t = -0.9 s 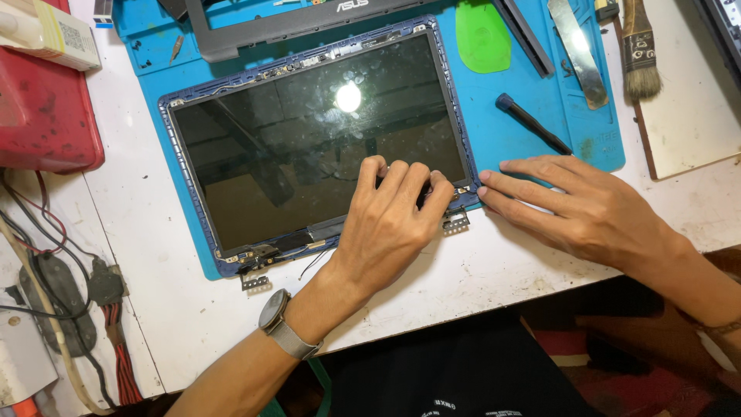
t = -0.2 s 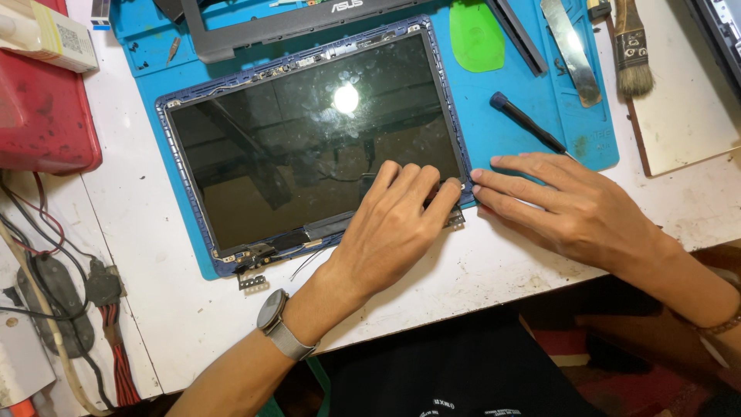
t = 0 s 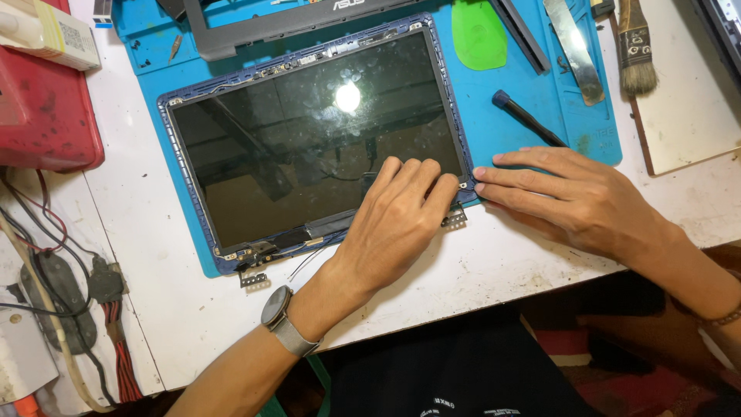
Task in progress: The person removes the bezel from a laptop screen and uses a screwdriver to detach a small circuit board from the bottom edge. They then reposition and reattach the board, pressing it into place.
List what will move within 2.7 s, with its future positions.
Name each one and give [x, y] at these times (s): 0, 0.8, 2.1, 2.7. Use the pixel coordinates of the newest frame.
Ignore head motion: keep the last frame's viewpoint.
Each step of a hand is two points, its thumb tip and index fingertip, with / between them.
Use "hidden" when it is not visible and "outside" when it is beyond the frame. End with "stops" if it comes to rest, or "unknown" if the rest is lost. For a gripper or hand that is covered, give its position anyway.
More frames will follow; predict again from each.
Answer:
left hand: [436, 178]/[436, 203] [440, 175]/[432, 199] [453, 180]/[440, 192] [440, 176]/[431, 192]

